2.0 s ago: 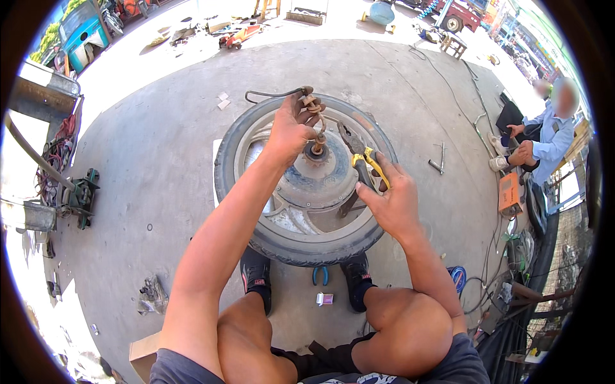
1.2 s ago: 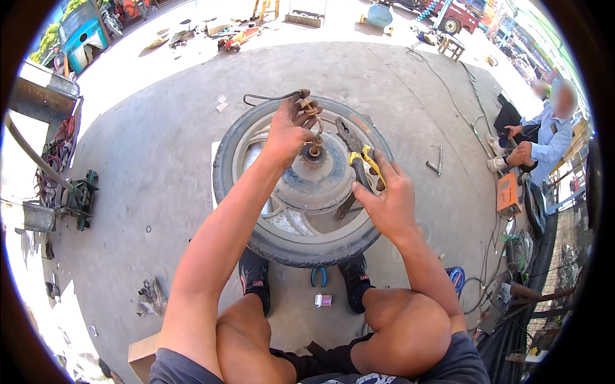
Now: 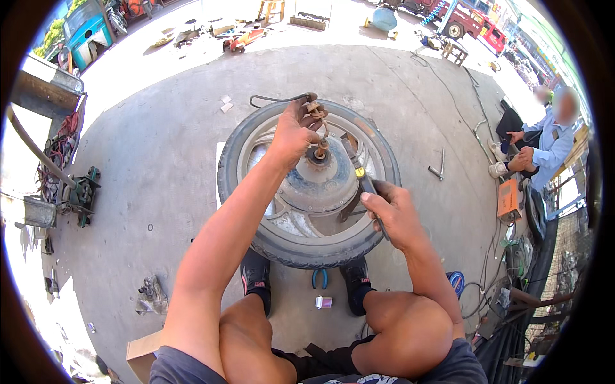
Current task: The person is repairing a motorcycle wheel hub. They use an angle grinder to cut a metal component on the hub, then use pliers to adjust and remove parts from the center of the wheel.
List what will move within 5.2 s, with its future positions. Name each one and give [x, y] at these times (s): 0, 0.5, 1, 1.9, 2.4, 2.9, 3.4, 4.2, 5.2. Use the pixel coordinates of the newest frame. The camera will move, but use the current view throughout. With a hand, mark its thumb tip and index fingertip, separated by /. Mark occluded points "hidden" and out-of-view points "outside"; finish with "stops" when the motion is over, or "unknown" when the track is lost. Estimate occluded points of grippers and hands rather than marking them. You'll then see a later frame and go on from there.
yellow and black pliers: [360, 173] [322, 182] [327, 168] [363, 155] [361, 151] [359, 154] [367, 162] [360, 175] [358, 167]
left hand: [319, 140]/[315, 99] [312, 124]/[315, 98] [310, 120]/[314, 98] [316, 105]/[318, 96] [301, 92]/[316, 97] stops
right hand: [364, 198]/[363, 195] [332, 187]/[317, 204] [323, 175]/[318, 192] [366, 178]/[367, 165] [372, 176]/[373, 144] [371, 177]/[369, 144] [374, 188]/[379, 154] [366, 200]/[376, 166] [370, 185]/[377, 151]

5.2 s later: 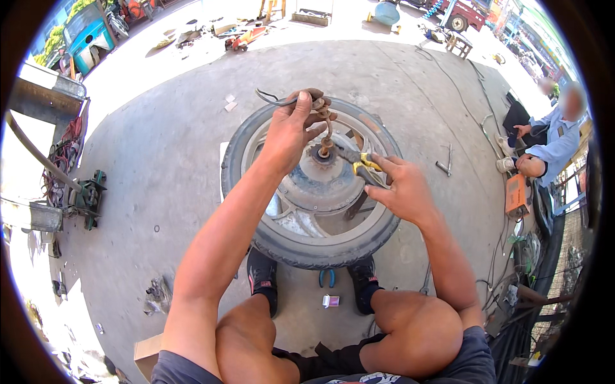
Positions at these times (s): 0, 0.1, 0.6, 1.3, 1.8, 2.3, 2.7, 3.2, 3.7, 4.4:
yellow and black pliers: [362, 164] [366, 164] [365, 160] [363, 174] [366, 161] [363, 158] [372, 163] [351, 179] [349, 175] [368, 160]
right hand: [375, 182]/[382, 148] [374, 188]/[379, 155] [374, 185]/[380, 151] [369, 202]/[379, 166] [375, 186]/[384, 149] [374, 182]/[380, 146] [375, 193]/[383, 158] [357, 206]/[366, 169] [351, 203]/[365, 164] [364, 191]/[380, 159]

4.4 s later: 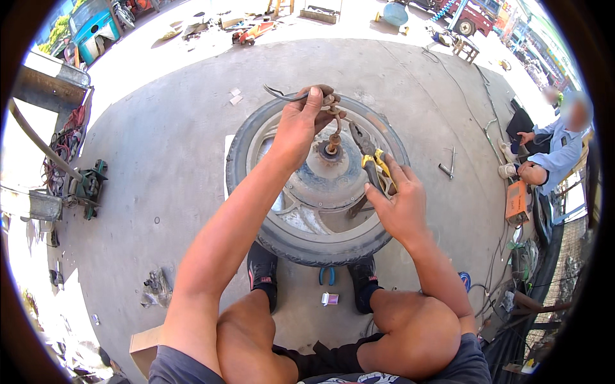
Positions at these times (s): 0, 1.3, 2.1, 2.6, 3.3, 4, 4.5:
yellow and black pliers: [373, 159] [351, 175] [335, 184] [331, 182] [340, 183] [355, 175] [336, 177]
right hand: [368, 191]/[385, 159] [348, 208]/[370, 177] [324, 213]/[329, 197] [319, 207]/[324, 196] [330, 210]/[336, 198] [352, 187]/[350, 184] [327, 199]/[331, 197]

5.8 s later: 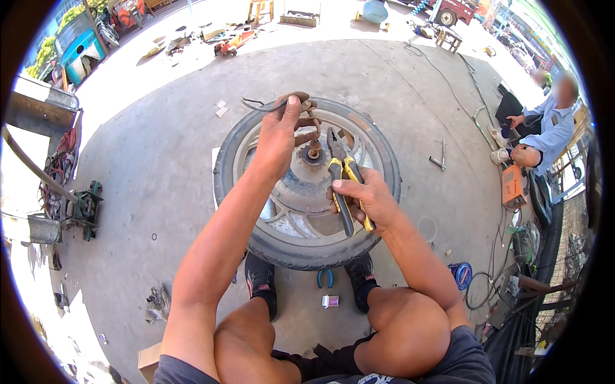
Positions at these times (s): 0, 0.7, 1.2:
yellow and black pliers: [342, 168] [318, 177] [317, 179]
right hand: [336, 184]/[336, 181] [311, 202]/[315, 199] [308, 197]/[310, 195]

